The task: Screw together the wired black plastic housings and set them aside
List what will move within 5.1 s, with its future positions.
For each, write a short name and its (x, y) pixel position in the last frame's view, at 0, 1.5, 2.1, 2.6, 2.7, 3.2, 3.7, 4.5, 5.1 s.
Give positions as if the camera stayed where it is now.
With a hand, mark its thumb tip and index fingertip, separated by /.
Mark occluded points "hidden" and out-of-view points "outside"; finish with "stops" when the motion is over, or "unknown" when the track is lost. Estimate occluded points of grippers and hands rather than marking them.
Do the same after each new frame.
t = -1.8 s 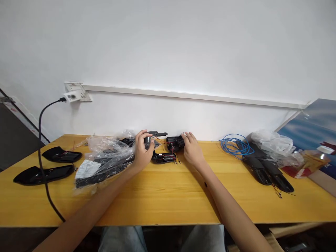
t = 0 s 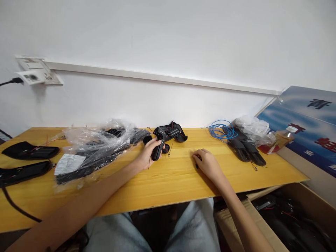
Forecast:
curved black plastic housing with red wires: (159, 144) (149, 141) (151, 142) (151, 138) (151, 139) (153, 143) (154, 145) stops
left hand: (163, 141)/(161, 143) (153, 139)/(150, 136) (155, 142)/(151, 135) (155, 147)/(153, 132) (154, 149)/(154, 134) (153, 152)/(157, 135) (154, 157)/(159, 138) (154, 158)/(158, 140) (154, 156)/(157, 140)
right hand: (195, 155)/(193, 159) (154, 139)/(155, 138) (156, 142)/(154, 128) (156, 145)/(157, 128) (157, 147)/(158, 127) (158, 150)/(156, 129) (157, 154)/(158, 133) (157, 155)/(157, 133) (156, 154)/(153, 135)

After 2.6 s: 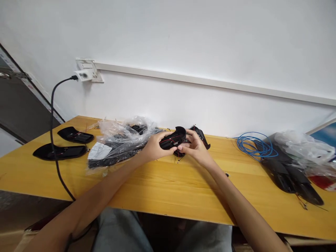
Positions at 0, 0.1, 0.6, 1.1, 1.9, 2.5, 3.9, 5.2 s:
curved black plastic housing with red wires: (173, 139) (173, 141) (174, 145) (175, 148) (175, 149) (174, 148) (178, 150) (179, 150)
left hand: (176, 150)/(175, 134) (174, 151)/(176, 135) (173, 155)/(179, 138) (175, 161)/(181, 141) (174, 161)/(179, 142) (174, 159)/(178, 143) (175, 162)/(184, 145) (177, 158)/(183, 144)
right hand: (179, 148)/(181, 130) (178, 150)/(181, 129) (178, 154)/(180, 131) (178, 158)/(181, 135) (177, 159)/(181, 135) (177, 157)/(176, 138) (180, 159)/(184, 142) (181, 156)/(185, 139)

